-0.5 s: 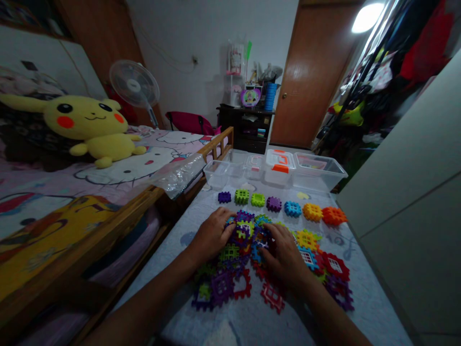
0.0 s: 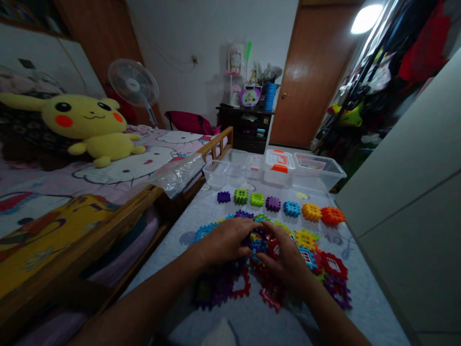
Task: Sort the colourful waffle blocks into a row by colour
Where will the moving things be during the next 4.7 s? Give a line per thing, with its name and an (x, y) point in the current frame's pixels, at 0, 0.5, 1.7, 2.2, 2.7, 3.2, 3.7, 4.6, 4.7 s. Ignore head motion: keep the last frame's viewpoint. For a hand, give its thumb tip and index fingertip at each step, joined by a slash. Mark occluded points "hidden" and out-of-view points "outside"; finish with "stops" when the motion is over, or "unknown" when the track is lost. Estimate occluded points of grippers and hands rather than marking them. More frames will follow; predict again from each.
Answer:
dark purple waffle block: (241, 232) (240, 235) (247, 230) (250, 229) (244, 233) (249, 236) (253, 232) (224, 195) (225, 194)
left hand: (251, 252)/(266, 231) (231, 243)/(246, 226) (247, 243)/(244, 228) (250, 239)/(254, 221) (244, 243)/(250, 224) (245, 247)/(256, 227) (253, 244)/(259, 224) (218, 201)/(221, 192) (219, 201)/(222, 193)
right hand: (259, 252)/(261, 224) (270, 239)/(270, 219) (262, 247)/(259, 225) (261, 245)/(259, 222) (254, 248)/(249, 227) (262, 244)/(257, 227) (262, 235)/(261, 222) (273, 235)/(267, 228) (273, 235)/(267, 228)

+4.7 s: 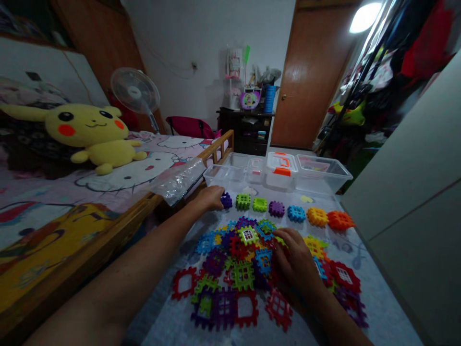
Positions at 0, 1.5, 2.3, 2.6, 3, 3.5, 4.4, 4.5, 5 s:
solid lime green waffle block: hidden (286, 236) (286, 236) (286, 236) (286, 236) (284, 235) (280, 242) (280, 242) (273, 243)
left hand: (220, 207)/(223, 198) (219, 221)/(220, 218) stops
right hand: (278, 244)/(271, 236) (258, 255)/(251, 250) (269, 264)/(246, 239) (265, 261)/(248, 237) (261, 256)/(251, 239) (281, 239)/(279, 227) (284, 245)/(278, 233) (282, 249)/(276, 234) (271, 252)/(268, 230)

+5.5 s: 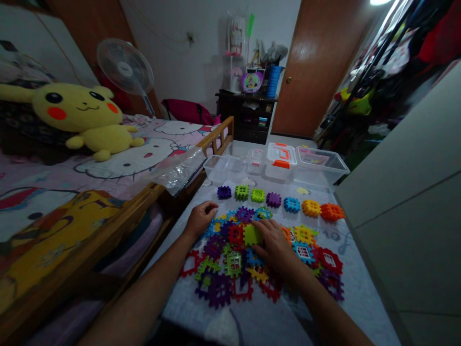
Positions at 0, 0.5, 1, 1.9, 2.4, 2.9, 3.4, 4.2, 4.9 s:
solid lime green waffle block: (252, 235) (265, 230) (275, 228) (277, 235) (279, 235) (277, 235) (278, 236) (257, 192) (256, 192)
right hand: (256, 246)/(250, 226) (268, 234)/(264, 222) (279, 231)/(277, 220) (274, 240)/(271, 225) (275, 239)/(278, 223) (272, 240)/(276, 222) (276, 242)/(276, 222) (258, 199)/(256, 184) (257, 200)/(254, 180)

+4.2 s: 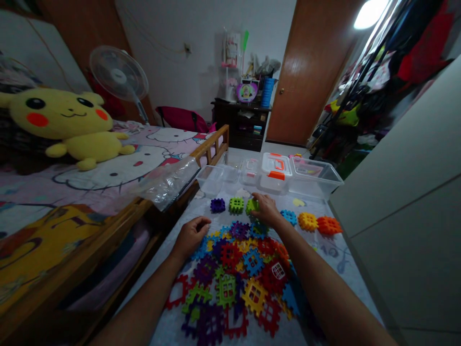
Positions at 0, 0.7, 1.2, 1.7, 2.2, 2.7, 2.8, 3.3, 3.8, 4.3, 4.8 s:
light blue waffle block: (259, 230) (259, 230) (259, 230) (259, 230) (259, 230) (260, 228) (269, 228) (272, 249) (258, 260) stops
right hand: (254, 212)/(251, 196) (253, 213)/(250, 192) (271, 255)/(261, 242) (260, 266)/(250, 264) (261, 254)/(254, 241) (264, 232)/(259, 230) (270, 233)/(266, 225) (275, 263)/(272, 243) (256, 272)/(258, 250) (251, 272)/(253, 252) (255, 271)/(254, 249)

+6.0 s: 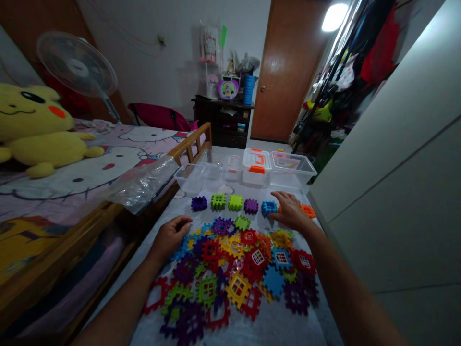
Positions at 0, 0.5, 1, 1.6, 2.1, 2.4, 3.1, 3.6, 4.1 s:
yellow waffle block: (281, 236) (279, 238) (284, 234) (285, 235) (277, 238) (274, 240) (265, 247) (258, 252) (258, 252)
yellow window waffle block: (238, 288) (238, 288) (238, 288) (238, 288) (238, 288) (238, 288) (233, 281) (256, 254) (257, 254)
right hand: (273, 216)/(270, 197) (292, 249)/(278, 236) (290, 244)/(284, 225) (286, 242)/(285, 229) (278, 244)/(277, 231) (261, 253)/(256, 244) (237, 294)/(235, 289) (264, 250)/(260, 244) (259, 262)/(257, 242)

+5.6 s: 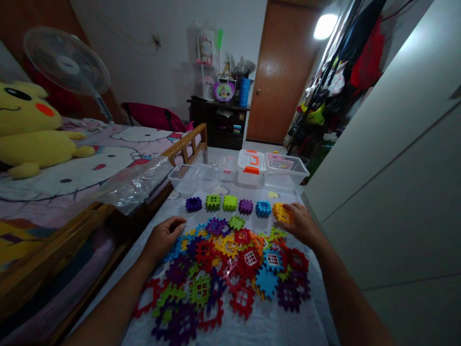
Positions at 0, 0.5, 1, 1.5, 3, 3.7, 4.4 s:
lime green window waffle block: (277, 235) (277, 235) (277, 235) (277, 237) (258, 242) (262, 246) (264, 235)
right hand: (282, 223)/(279, 208) (283, 215)/(277, 202) (290, 226)/(285, 213) (281, 242)/(276, 232) (265, 243)/(257, 235) (258, 250)/(261, 236) (263, 243)/(259, 223)

